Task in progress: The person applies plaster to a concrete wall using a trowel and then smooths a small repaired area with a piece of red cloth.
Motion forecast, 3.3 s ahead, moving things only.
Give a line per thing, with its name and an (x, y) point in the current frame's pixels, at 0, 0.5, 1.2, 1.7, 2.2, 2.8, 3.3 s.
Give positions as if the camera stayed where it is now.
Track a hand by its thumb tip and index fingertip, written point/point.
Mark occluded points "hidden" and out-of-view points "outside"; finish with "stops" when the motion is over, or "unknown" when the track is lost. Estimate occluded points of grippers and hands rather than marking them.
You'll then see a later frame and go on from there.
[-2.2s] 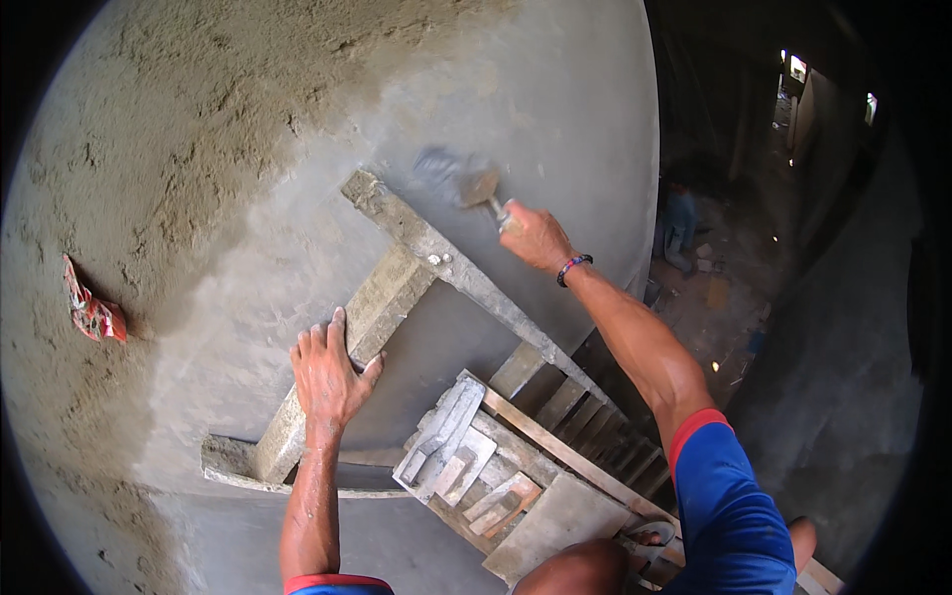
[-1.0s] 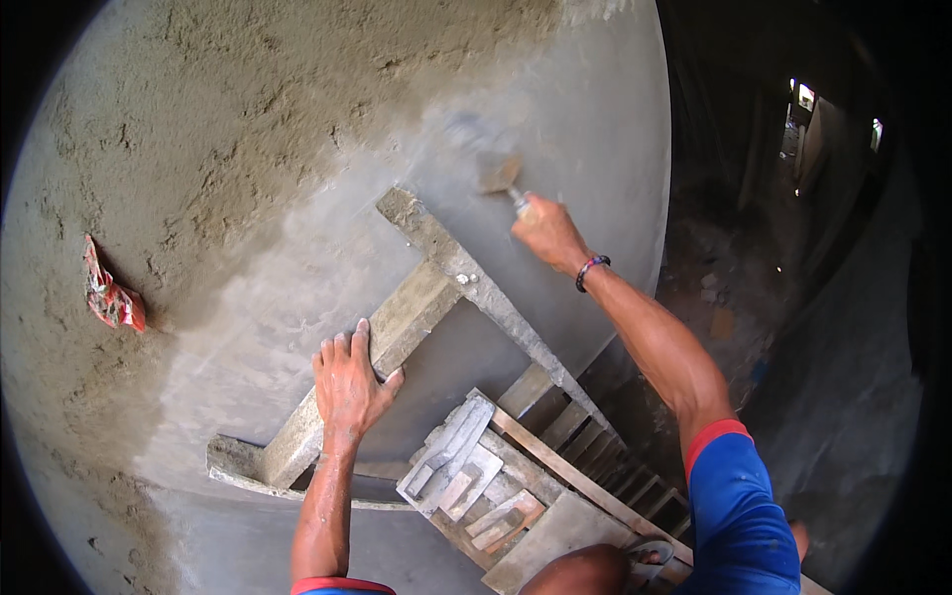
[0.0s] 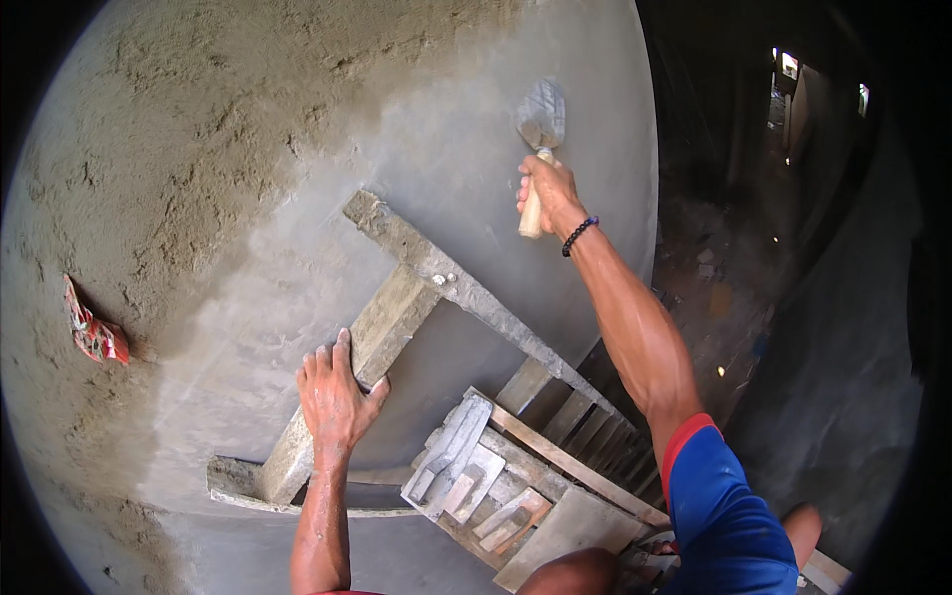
pointed steel trowel with wooden handle: (541, 131) (540, 227) (540, 232) (540, 183) (574, 138) (497, 58) (544, 65)
right hand: (521, 166)/(525, 172) (527, 263)/(531, 268) (529, 275)/(536, 278) (541, 220)/(547, 224) (551, 155)/(554, 160) (505, 110)/(514, 113) (523, 103)/(528, 107)

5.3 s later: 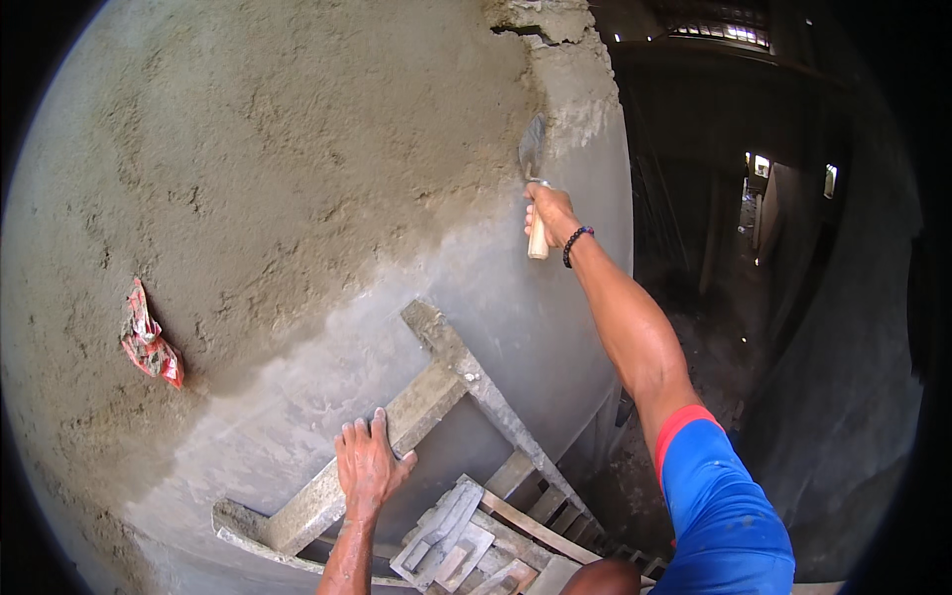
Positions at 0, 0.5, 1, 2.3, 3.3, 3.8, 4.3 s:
pointed steel trowel with wooden handle: (531, 161) (539, 176) (452, 211) (379, 302) (346, 314) (314, 359) (333, 384)
left hand: (407, 460)/(374, 415) (404, 460)/(373, 414) (402, 462)/(370, 415) (414, 457)/(378, 413) (413, 455)/(380, 436) (414, 448)/(383, 430) (417, 446)/(386, 428)
right hand: (519, 194)/(521, 202) (527, 206)/(531, 210) (469, 253)/(474, 252) (432, 265)/(423, 265) (401, 277)/(398, 279) (362, 329)/(356, 327) (418, 392)/(403, 381)

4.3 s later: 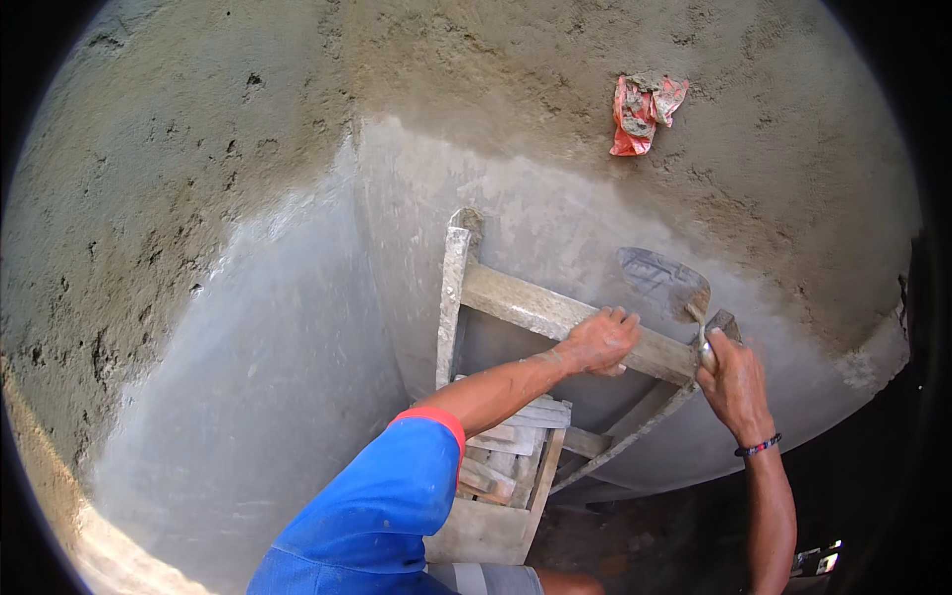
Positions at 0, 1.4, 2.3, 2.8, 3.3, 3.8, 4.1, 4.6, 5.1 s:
pointed steel trowel with wooden handle: (681, 295) (638, 516) (618, 534) (629, 559) (628, 575) (622, 570) (626, 545) outside (622, 577)
left hand: (618, 368)/(626, 337) (410, 153)/(370, 141) (364, 273)/(371, 238) (349, 277)/(363, 241) (282, 395)/(302, 366) (178, 564)/(194, 555) (277, 405)/(297, 376) (294, 447)/(311, 430) (285, 445)/(304, 427)
right hand: (706, 367)/(712, 353) (625, 560)/(634, 554) (604, 575)/(612, 570) outside/(614, 589) outside outside (613, 582)/(616, 573) outside outside

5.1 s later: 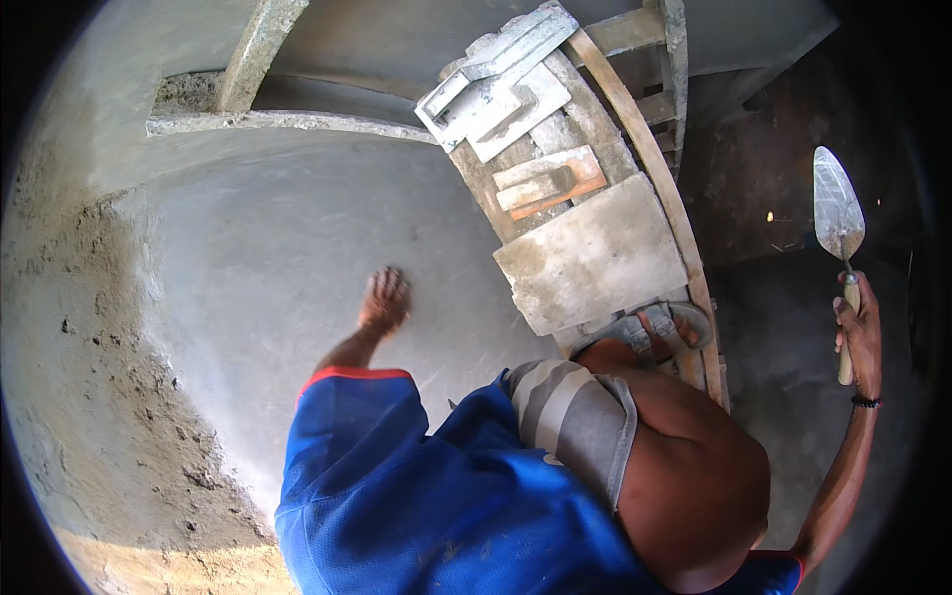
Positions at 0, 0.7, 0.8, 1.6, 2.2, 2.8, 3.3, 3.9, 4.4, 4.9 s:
pointed steel trowel with wooden handle: (840, 231) (850, 305) (855, 316) (806, 322) (713, 268) (717, 296) (690, 239) (666, 242) (783, 283) (754, 258)
left hand: (409, 313)/(408, 281) (441, 301)/(444, 274) (456, 373)/(467, 352) (449, 347)/(442, 350) (580, 287)/(593, 265) (698, 274)/(729, 231) (710, 308)/(720, 299) (700, 304)/(706, 293) (609, 143)/(590, 137) (547, 194)/(537, 167)
right hand: (845, 310)/(845, 288) (849, 368)/(862, 349) (851, 379)/(866, 361) (795, 383)/(802, 371) (728, 352)/(738, 321) (729, 375)/(740, 340) (725, 369)/(730, 340) (713, 362)/(725, 326) (772, 360)/(787, 340) (738, 338)/(750, 309)

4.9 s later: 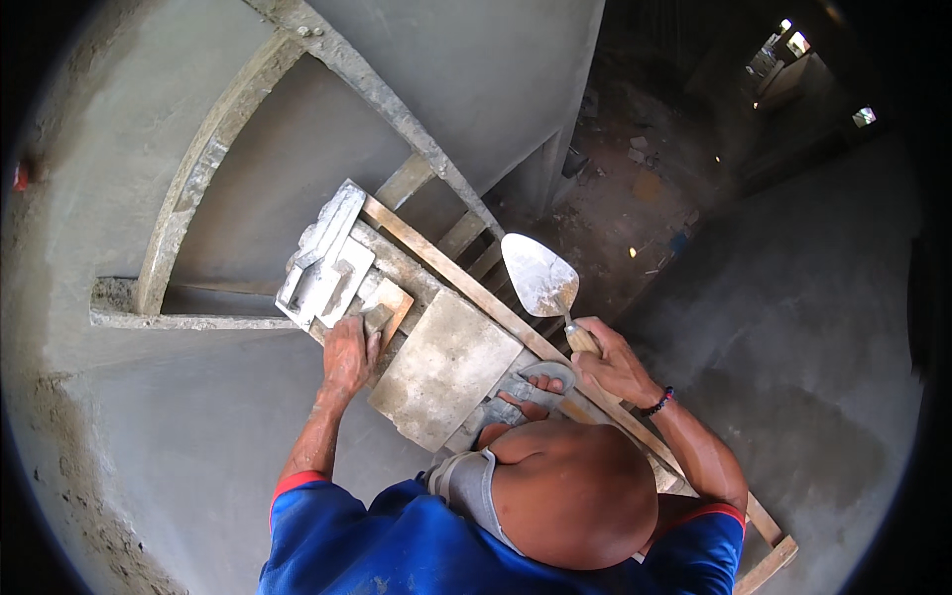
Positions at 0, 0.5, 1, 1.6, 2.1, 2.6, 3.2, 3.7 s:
pointed steel trowel with wooden handle: (550, 292) (550, 260) (548, 275) (551, 262) (563, 252) (540, 283) (521, 310) (530, 316)
small wooden float with orange edge: (378, 315) (497, 268) (500, 289) (505, 287) (497, 259) (506, 230) (515, 244) (518, 260)
left hand: (381, 338)/(367, 321) (491, 300)/(477, 283) (499, 315)/(494, 308) (503, 319)/(500, 312) (480, 295)/(473, 269) (485, 253)/(497, 240) (496, 268)/(509, 259) (498, 283)/(515, 275)
right hand: (576, 355)/(574, 328) (547, 334)/(550, 306) (535, 337)/(539, 319) (534, 335)/(544, 309) (560, 333)/(565, 301) (564, 354)/(558, 319) (561, 369)/(552, 336) (568, 370)/(557, 339)

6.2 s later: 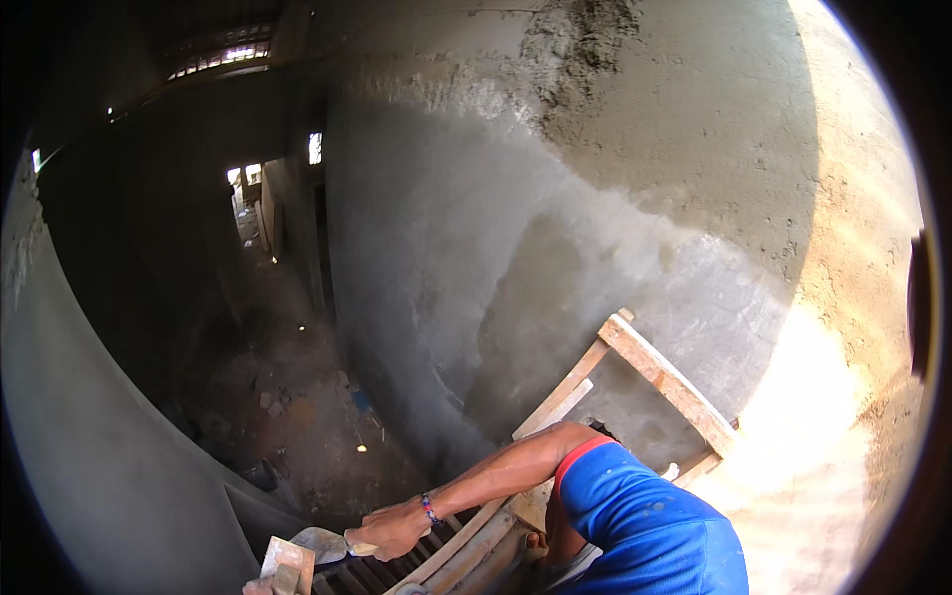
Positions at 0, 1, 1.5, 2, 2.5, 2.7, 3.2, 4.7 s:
pointed steel trowel with wooden handle: (327, 546) (379, 396) (376, 400) (370, 460) (385, 486) (346, 455) (366, 438) (343, 495)
small wooden float with orange edge: (286, 570) (336, 460) (379, 477) (305, 451) (341, 461) (342, 491) (341, 571) outside
left hand: outside/(275, 577) (354, 492)/(326, 479) (398, 495)/(387, 486) (311, 483)/(307, 450) (357, 494)/(361, 463) (372, 516)/(368, 486) (355, 580)/(334, 576) outside
right hand: (385, 554)/(364, 541) (423, 446)/(408, 432) (415, 454)/(405, 440) (429, 481)/(410, 466) (439, 488)/(425, 485) (423, 487)/(415, 482) (423, 469)/(407, 457) (402, 505)/(392, 501)

